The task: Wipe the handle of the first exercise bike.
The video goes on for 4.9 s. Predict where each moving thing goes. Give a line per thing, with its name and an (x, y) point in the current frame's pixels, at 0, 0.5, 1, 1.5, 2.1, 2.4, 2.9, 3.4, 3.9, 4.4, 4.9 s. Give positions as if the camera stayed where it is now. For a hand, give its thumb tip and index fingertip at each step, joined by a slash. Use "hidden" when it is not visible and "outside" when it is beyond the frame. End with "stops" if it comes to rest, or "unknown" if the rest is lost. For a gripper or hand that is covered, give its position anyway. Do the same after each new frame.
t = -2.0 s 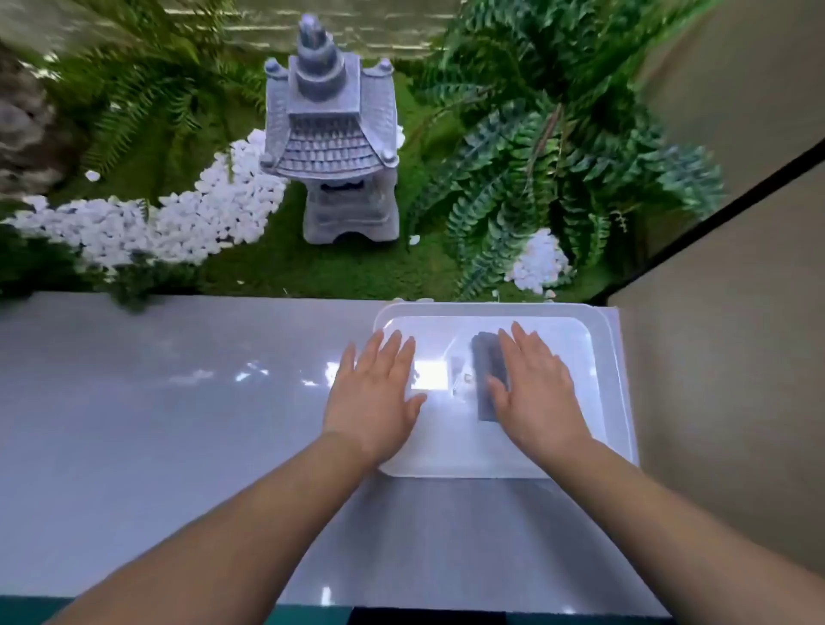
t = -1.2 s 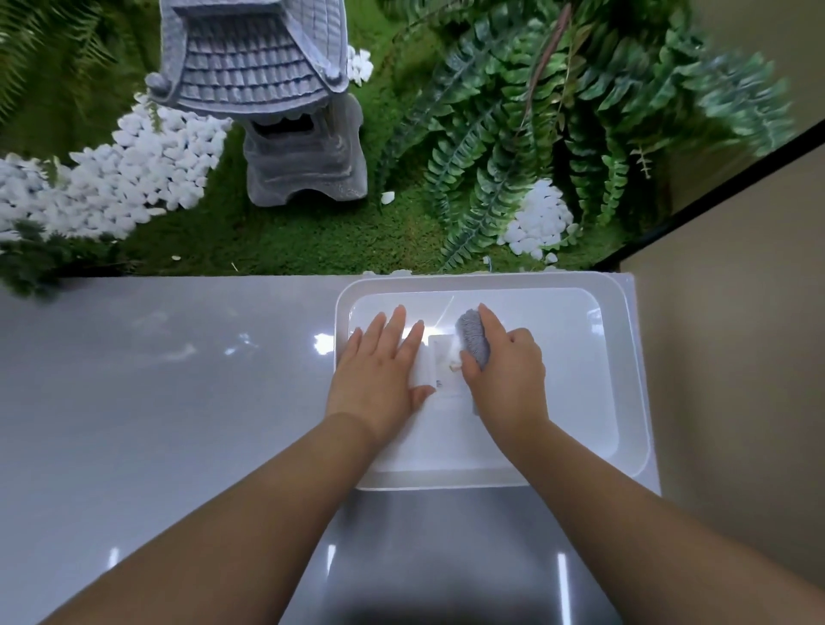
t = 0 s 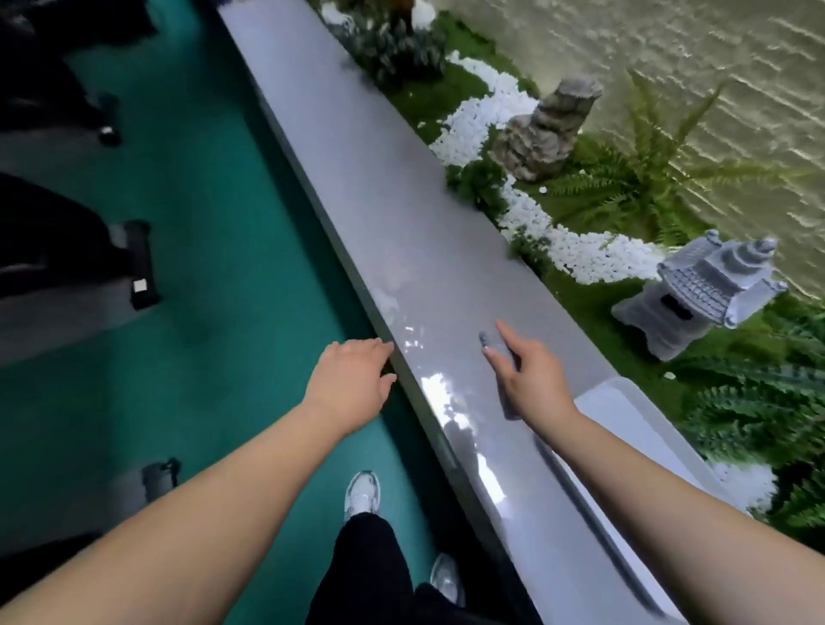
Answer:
gray rag: (501, 366) (234, 457) outside outside hidden hidden hidden hidden hidden hidden hidden
left hand: (394, 375)/(391, 341) (98, 533)/(88, 478) outside unknown
right hand: (487, 344)/(496, 321) (205, 447)/(217, 397) outside outside unknown

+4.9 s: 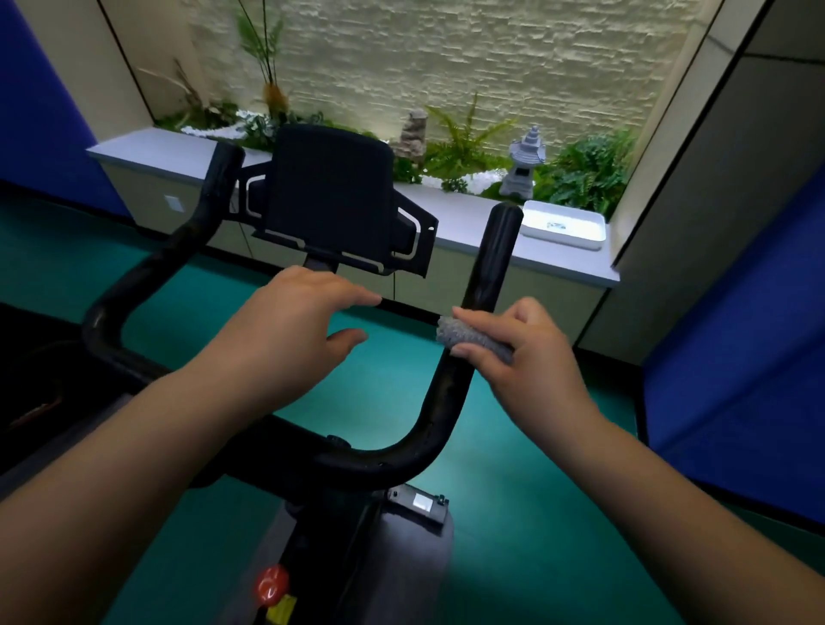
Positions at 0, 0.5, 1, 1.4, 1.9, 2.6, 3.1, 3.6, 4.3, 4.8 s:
gray rag: (474, 340) (476, 331) (471, 331) (456, 368) (425, 422) (283, 448) (254, 432) (238, 455) (282, 395) (276, 393)
left hand: (366, 327)/(378, 287) (330, 338)/(339, 299) (297, 349)/(320, 312) (292, 354)/(308, 324) (273, 395)/(291, 356) (232, 405)/(254, 349) (214, 404)/(240, 350) (215, 402)/(240, 348) (213, 406)/(241, 351) (211, 409)/(240, 351)
right hand: (454, 339)/(456, 297) (453, 330)/(456, 291) (448, 326)/(457, 290) (436, 365)/(445, 324) (396, 422)/(410, 372) (270, 471)/(283, 414) (234, 446)/(240, 405) (235, 462)/(226, 440) (252, 398)/(266, 378) (253, 403)/(267, 387)

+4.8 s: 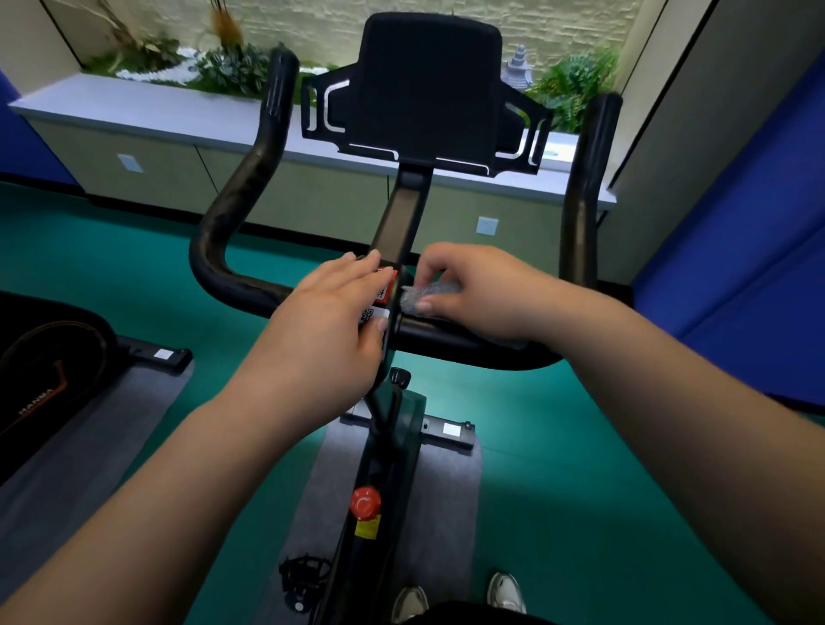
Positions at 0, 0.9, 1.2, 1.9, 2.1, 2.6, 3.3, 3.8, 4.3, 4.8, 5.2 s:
gray rag: (431, 295) (526, 327) (549, 308) (551, 274) (562, 219) (558, 201) (601, 87) (631, 162) (614, 170) (611, 176) (606, 254)
left hand: (379, 314)/(392, 257) (394, 309)/(397, 265) (401, 297)/(400, 263) (413, 289)/(410, 259) (424, 277)/(418, 250) (510, 189)/(509, 144) (552, 153)/(549, 106) (570, 150)/(571, 92) (568, 152)/(567, 96) (561, 158)/(564, 97) (561, 182)/(572, 96)
right hand: (412, 307)/(418, 292) (526, 326)/(509, 317) (548, 304)/(528, 298) (548, 273)/(535, 274) (559, 215)/(546, 208) (558, 194)/(560, 182) (594, 84)/(587, 65) (624, 120)/(610, 109) (622, 125)/(606, 115) (614, 130)/(593, 129) (597, 206)/(585, 205)

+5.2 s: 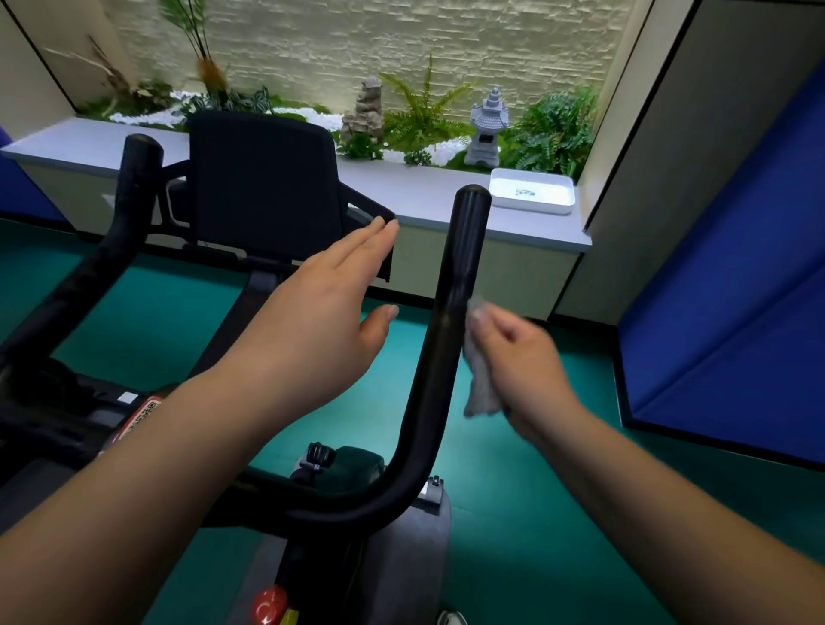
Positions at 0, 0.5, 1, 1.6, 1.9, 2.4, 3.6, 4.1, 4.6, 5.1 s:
gray rag: (480, 366) (462, 437) (441, 488) (428, 524) (392, 568) (316, 619) (396, 580) (504, 487) (731, 447) (705, 359)
left hand: (396, 301)/(398, 206) (387, 331)/(390, 235) (220, 383)/(241, 317) (192, 474)/(216, 416) (190, 478)/(212, 416) (187, 488)/(210, 421) (151, 454)/(205, 420) (338, 483)/(372, 444) (624, 471)/(611, 406) (604, 380)/(586, 348)
right hand: (471, 310)/(456, 308) (454, 380)/(433, 377) (447, 409)/(416, 445) (450, 447)/(408, 474) (427, 480)/(382, 520) (345, 531)/(303, 555) (415, 504)/(385, 524) (504, 436)/(488, 417) (723, 418)/(709, 401) (691, 344)/(686, 352)

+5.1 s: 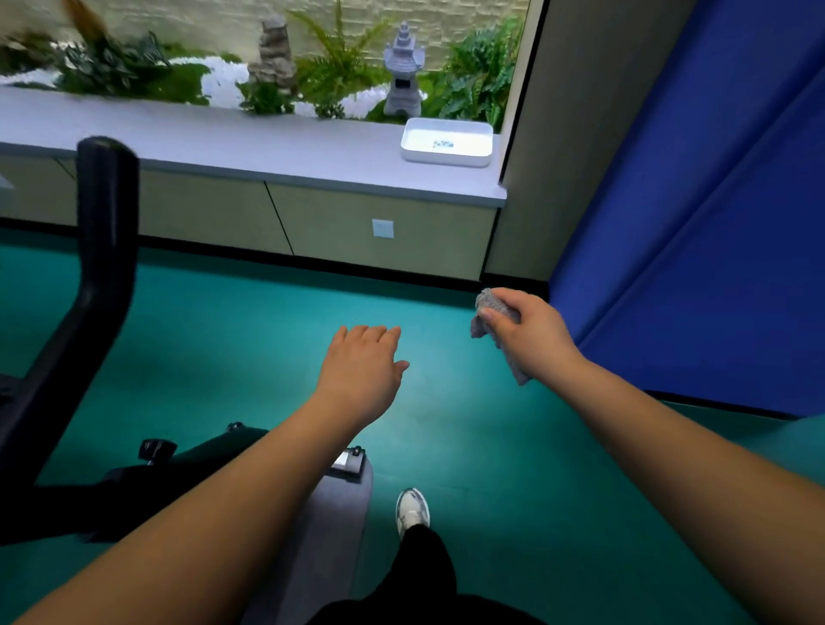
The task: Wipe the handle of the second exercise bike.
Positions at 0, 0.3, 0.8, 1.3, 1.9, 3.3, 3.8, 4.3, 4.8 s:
gray rag: (498, 327) (479, 248) (415, 142) (293, 119) (136, 152) outside outside outside outside
left hand: (405, 356)/(397, 321) (407, 291)/(398, 270) (367, 194)/(350, 175) (229, 144)/(197, 129) (54, 143)/(11, 141) outside outside outside outside
right hand: (485, 312)/(479, 321) (466, 239)/(461, 248) (405, 136)/(406, 147) (280, 117)/(290, 124) (124, 152)/(139, 158) outside outside outside outside

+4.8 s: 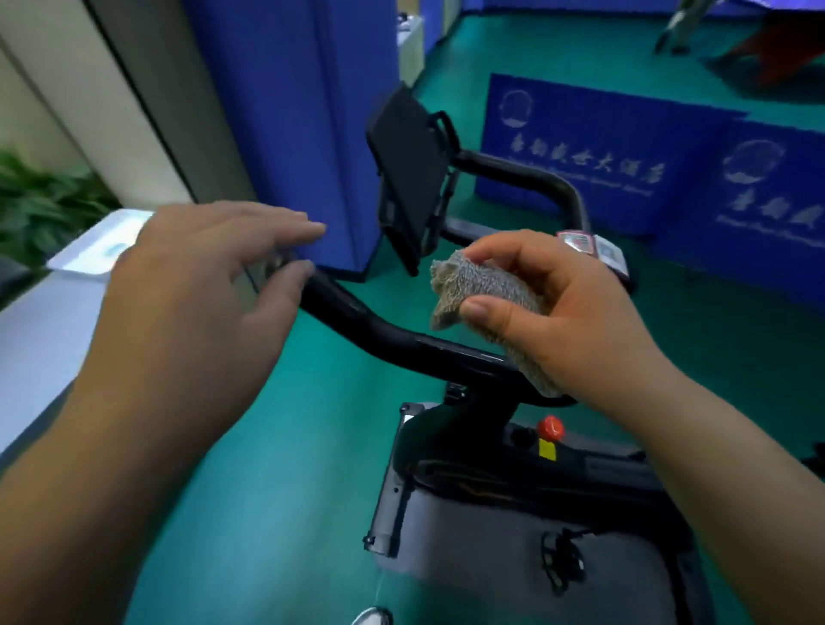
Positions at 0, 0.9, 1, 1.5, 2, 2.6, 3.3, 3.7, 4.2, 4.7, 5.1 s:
gray rag: (495, 304) (279, 253) (246, 270) (306, 251) (343, 272) (372, 305) (517, 355) (459, 350) (536, 374) (584, 381) (594, 366)
left hand: (305, 255)/(322, 218) (228, 259)/(244, 236) (203, 252)/(224, 234) (230, 272)/(243, 237) (274, 282)/(277, 239) (298, 291)/(292, 250) (358, 343)/(352, 309) (385, 360)/(370, 329) (472, 368)/(454, 331) (528, 384)/(503, 361) (523, 371)/(502, 360)
right hand: (461, 305)/(459, 259) (268, 249)/(245, 222) (226, 256)/(203, 250) (292, 253)/(279, 213) (320, 278)/(315, 237) (352, 318)/(348, 282) (502, 386)/(483, 354) (443, 379)/(420, 331) (527, 386)/(507, 353) (574, 390)/(554, 360) (579, 371)/(566, 343)

